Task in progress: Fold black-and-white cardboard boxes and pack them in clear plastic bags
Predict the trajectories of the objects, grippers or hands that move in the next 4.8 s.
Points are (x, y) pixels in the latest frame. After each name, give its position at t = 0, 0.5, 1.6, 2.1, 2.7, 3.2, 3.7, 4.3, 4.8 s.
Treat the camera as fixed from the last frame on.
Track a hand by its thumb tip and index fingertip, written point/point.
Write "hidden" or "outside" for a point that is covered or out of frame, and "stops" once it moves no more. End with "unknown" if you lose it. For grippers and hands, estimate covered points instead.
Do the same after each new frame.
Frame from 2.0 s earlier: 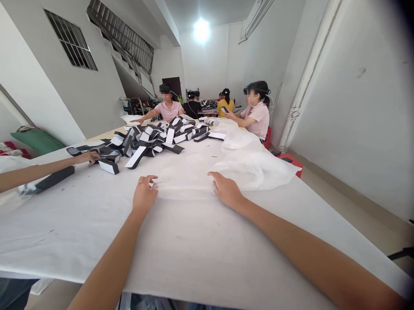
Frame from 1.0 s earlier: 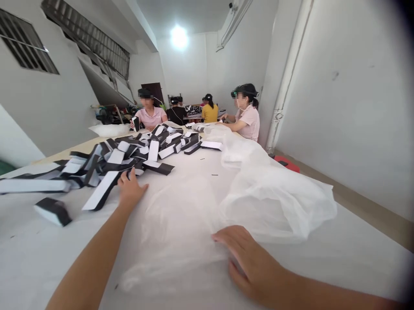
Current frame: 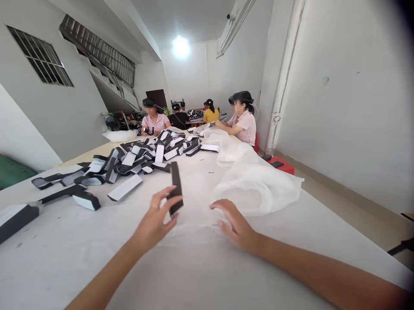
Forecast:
black-and-white cardboard box piece: (175, 189) (200, 206) (200, 206) (200, 202) (203, 225) (198, 223) (203, 221) (198, 221) (198, 220)
black-and-white cardboard box piece: (162, 168) (162, 168) (208, 177) (219, 177) (199, 191) (199, 210) (203, 208) (198, 209) (198, 208)
left hand: (175, 212)/(180, 196) (194, 239)/(194, 213) (187, 214)/(187, 209) (200, 218)/(195, 208) (196, 228)/(197, 215) (182, 216)/(185, 207) (177, 212)/(179, 193) (168, 208)/(174, 196) (172, 211)/(174, 193)
right hand: (219, 220)/(210, 209) (188, 168)/(183, 159) (215, 195)/(213, 181) (223, 185)/(219, 188) (215, 203)/(205, 190) (217, 220)/(202, 205) (223, 222)/(205, 205) (227, 225)/(207, 199) (226, 220)/(209, 196)

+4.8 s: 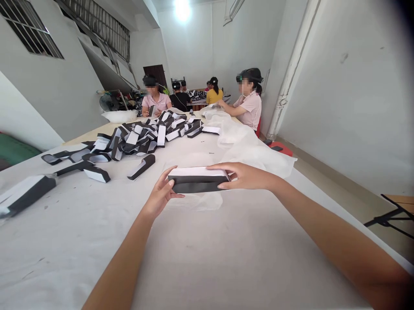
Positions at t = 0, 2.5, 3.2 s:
black-and-white cardboard box piece: (197, 186) (189, 171) (188, 169)
black-and-white cardboard box piece: (197, 176) (191, 166) (190, 164)
left hand: (175, 179)/(177, 166) (183, 197)/(174, 185) (182, 197)/(176, 185)
right hand: (221, 185)/(208, 167) (197, 185)/(199, 169) (200, 199)/(199, 181)

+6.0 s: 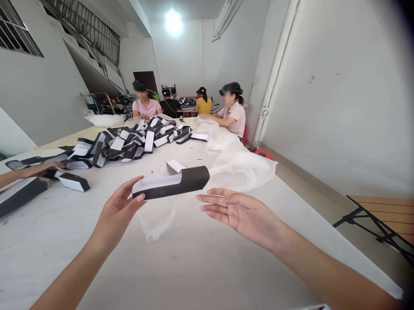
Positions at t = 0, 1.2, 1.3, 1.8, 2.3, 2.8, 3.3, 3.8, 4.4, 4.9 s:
black-and-white cardboard box piece: (171, 183) (226, 173) (228, 167) (198, 151) (199, 140) (199, 145) (194, 148) (191, 152) (178, 144) (169, 172)
black-and-white cardboard box piece: hidden (130, 153) (132, 149) (134, 143) (133, 159) (132, 163) (134, 165) (134, 166) (170, 172) (177, 182)
left hand: (145, 193)/(143, 177) (135, 155)/(129, 157) (133, 154)/(131, 157) (127, 159)/(147, 162) (130, 177)/(144, 181) (128, 182)/(141, 187) (129, 183)/(144, 187) (129, 183)/(144, 187) (166, 186)/(159, 174) (160, 184)/(161, 176)
right hand: (223, 198)/(209, 192) (238, 184)/(236, 180) (239, 181)/(235, 178) (215, 161)/(200, 162) (210, 152)/(194, 158) (210, 156)/(195, 160) (207, 157)/(192, 163) (202, 161)/(190, 165) (195, 161)/(192, 143) (188, 174)/(177, 166)

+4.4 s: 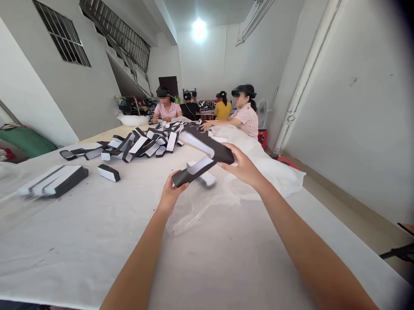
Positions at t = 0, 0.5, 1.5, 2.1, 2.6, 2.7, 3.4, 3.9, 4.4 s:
black-and-white cardboard box piece: (207, 145) (196, 170) (197, 169) (205, 148) (191, 159) (189, 158) (189, 161) (182, 161) (187, 158)
black-and-white cardboard box piece: (193, 171) (199, 181) (197, 181) (202, 158) (188, 169) (186, 168) (183, 168) (178, 169) (183, 167)
left hand: (189, 183)/(182, 172) (184, 181)/(185, 174) (181, 177)/(184, 172) (185, 179)/(183, 172) (188, 182)/(185, 178) (189, 182)/(186, 179) (185, 178)/(186, 181) (181, 176)/(190, 171) (184, 175)/(196, 169)
right hand: (220, 163)/(218, 145) (213, 174)/(202, 166) (215, 179)/(204, 166) (216, 168)/(210, 153) (209, 176)/(200, 160) (207, 177)/(198, 160) (198, 177)/(195, 163) (194, 184)/(192, 166) (199, 185)/(195, 165)

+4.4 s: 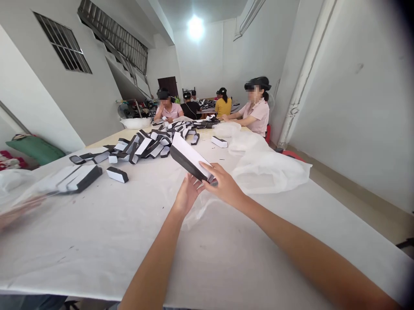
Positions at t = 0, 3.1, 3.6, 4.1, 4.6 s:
black-and-white cardboard box piece: (192, 156) (210, 168) stops
black-and-white cardboard box piece: (188, 164) (210, 170) stops
black-and-white cardboard box piece: hidden (147, 145) (145, 144) (150, 146) (159, 159)
left hand: (191, 171)/(202, 165) (152, 157)/(148, 147) (150, 155)/(147, 154) (151, 150)/(162, 150) (160, 163)/(163, 165)

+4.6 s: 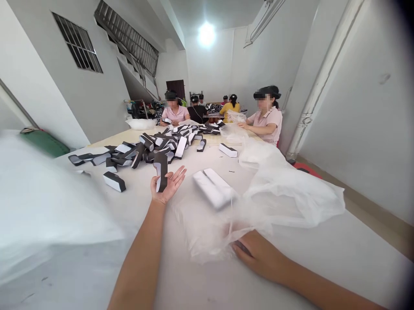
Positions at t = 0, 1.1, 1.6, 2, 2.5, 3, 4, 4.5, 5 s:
clear plastic bag: (213, 224) hidden (220, 257) stops
black-and-white cardboard box piece: (161, 171) (177, 167) (172, 213) (174, 207) (175, 199) (177, 197) (173, 206) stops
bundled white plastic bag: hidden (135, 174) (133, 170) (131, 169) (171, 79) (254, 165) (261, 169) stops
left hand: (162, 176)/(165, 178) (187, 176)/(189, 176) (180, 202)/(180, 199) unknown

